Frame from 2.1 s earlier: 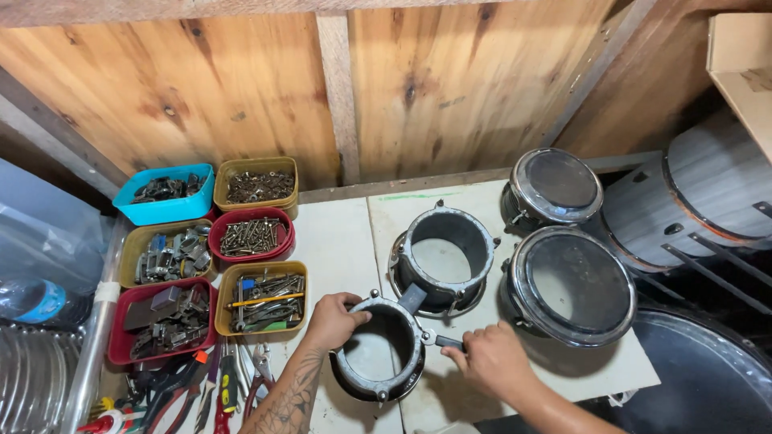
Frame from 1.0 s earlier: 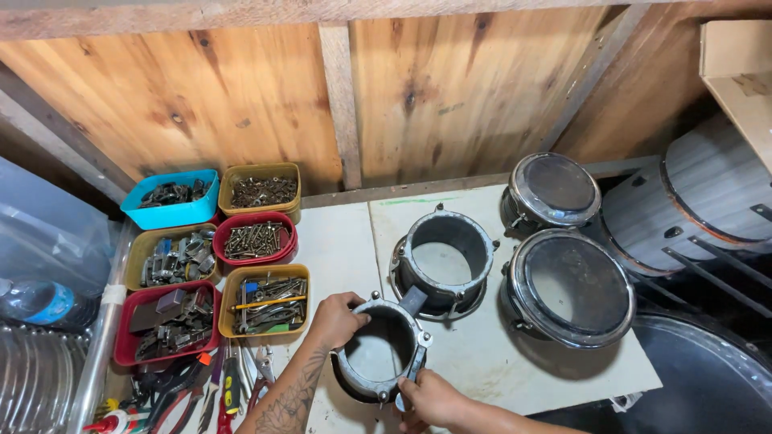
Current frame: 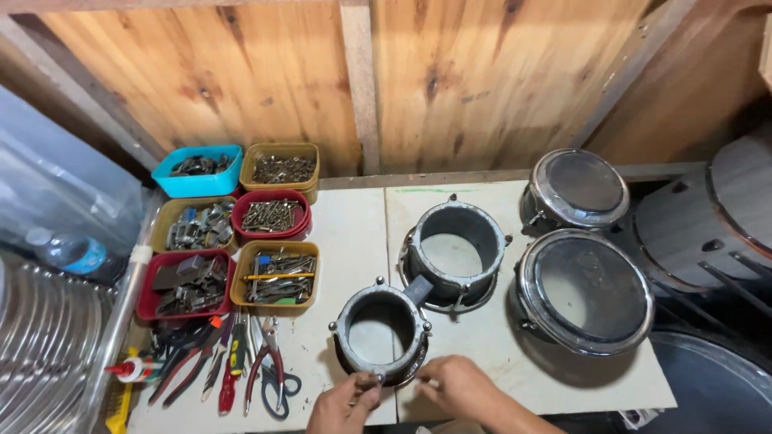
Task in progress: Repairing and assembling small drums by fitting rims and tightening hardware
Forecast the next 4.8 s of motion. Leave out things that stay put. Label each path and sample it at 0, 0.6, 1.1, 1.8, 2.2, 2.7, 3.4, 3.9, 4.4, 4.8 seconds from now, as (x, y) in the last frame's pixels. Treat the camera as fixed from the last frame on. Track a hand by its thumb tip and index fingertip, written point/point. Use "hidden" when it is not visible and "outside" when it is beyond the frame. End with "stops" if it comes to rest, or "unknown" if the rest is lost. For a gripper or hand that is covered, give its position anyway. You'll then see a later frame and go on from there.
black-handled wrench: (384, 381) (408, 407) (417, 384) (413, 389) (391, 399) (371, 405) (352, 396) (343, 375) (343, 367) (339, 357)
left hand: (377, 392)/(382, 382) (403, 397)/(409, 399) (405, 376)/(413, 376) (422, 374)/(433, 382) (402, 399)/(397, 398) (382, 431)/(364, 410) outside/(357, 341) (329, 381)/(352, 356) (337, 358)/(350, 356) (330, 374)/(356, 349)
right hand: (416, 388)/(414, 379) (427, 378)/(403, 331) (444, 361)/(409, 336) (449, 290)/(441, 270) stops

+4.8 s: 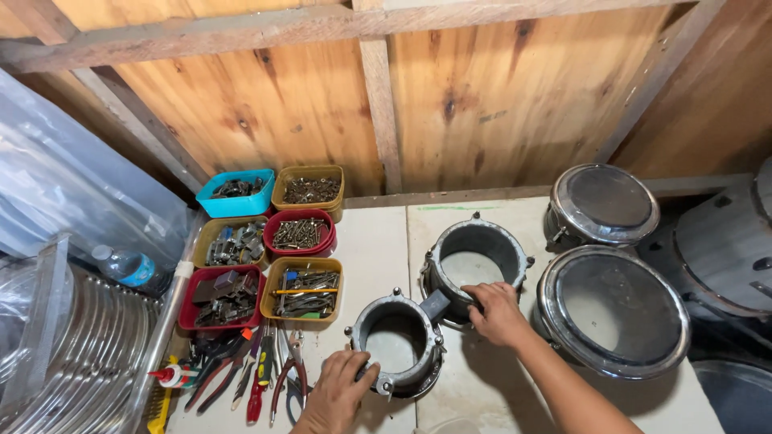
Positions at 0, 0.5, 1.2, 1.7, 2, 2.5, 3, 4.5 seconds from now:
joined pair of grey bongo drum shells: (434, 306) (434, 306) (427, 294) (434, 325) (437, 334) (436, 333) (436, 333) (443, 334)
black-handled wrench: (359, 371) (339, 339) (378, 369) (378, 383) (349, 349) (366, 333) (368, 338) (367, 362)
larger chrome-rimmed drum: (612, 312) (612, 312) (612, 312) (612, 312) (612, 312) (611, 313) (542, 262) (467, 205)
left hand: (350, 387)/(376, 363) (366, 341)/(335, 319) (398, 372)/(383, 370) (395, 388)/(390, 385) (366, 363)/(358, 334) (376, 349)/(368, 318) (375, 357)/(368, 315) (367, 363)/(375, 366)
right hand: (469, 306)/(462, 288) (450, 346)/(461, 338) (454, 344)/(460, 342) (495, 338)/(485, 323) (498, 344)/(490, 325) (660, 342)/(701, 347) (574, 284)/(576, 294) (522, 390)/(533, 371)

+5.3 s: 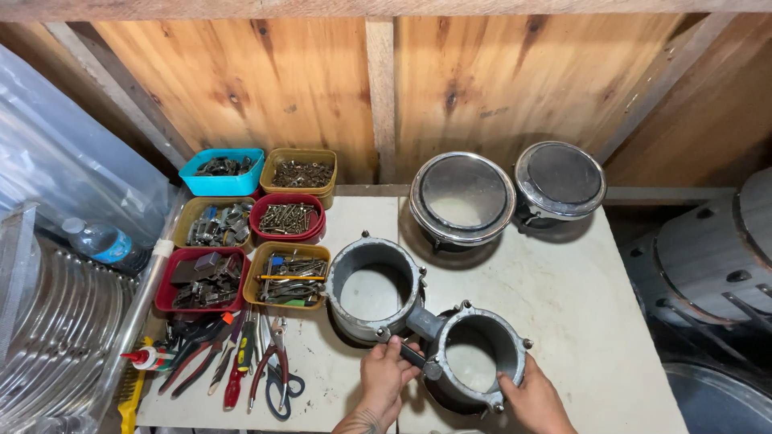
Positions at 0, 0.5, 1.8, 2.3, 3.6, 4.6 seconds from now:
black-handled wrench: (410, 354) (409, 362) (390, 368) (387, 363) (358, 337) (355, 324)
left hand: (395, 338)/(404, 341) (395, 342)/(403, 346) (400, 367)/(396, 363) (401, 366)/(380, 346) (334, 342)/(365, 334) (350, 333)/(361, 317)
right hand: (501, 375)/(513, 357) (501, 373)/(513, 354) (510, 366)/(518, 352) (511, 365)/(519, 348) stops

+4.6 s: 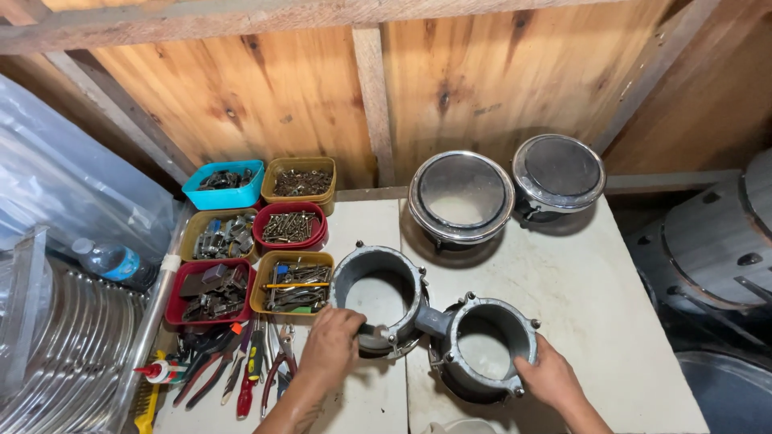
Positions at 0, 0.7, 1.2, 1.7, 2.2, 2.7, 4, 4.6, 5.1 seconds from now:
joined pair of grey bongo drum shells: (433, 322) (449, 326) (448, 327) (449, 328) (451, 322) (442, 321) stops
black-handled wrench: (359, 329) (350, 388) (364, 370) (353, 372) (361, 381) (366, 391) (317, 378) (315, 362) (332, 351)
left hand: (355, 338)/(365, 321) (351, 377)/(352, 376) (359, 357)/(362, 363) (351, 354)/(355, 355) (377, 380)/(356, 375) (386, 389)/(359, 393) (323, 384)/(318, 394) (323, 355)/(321, 363) (350, 344)/(324, 343)
right hand: (519, 359)/(527, 339) (544, 334)/(539, 313) (544, 340)/(539, 317) (545, 343)/(538, 318) (537, 305)/(557, 284) (412, 328)/(454, 284) (420, 331)/(440, 310) stops

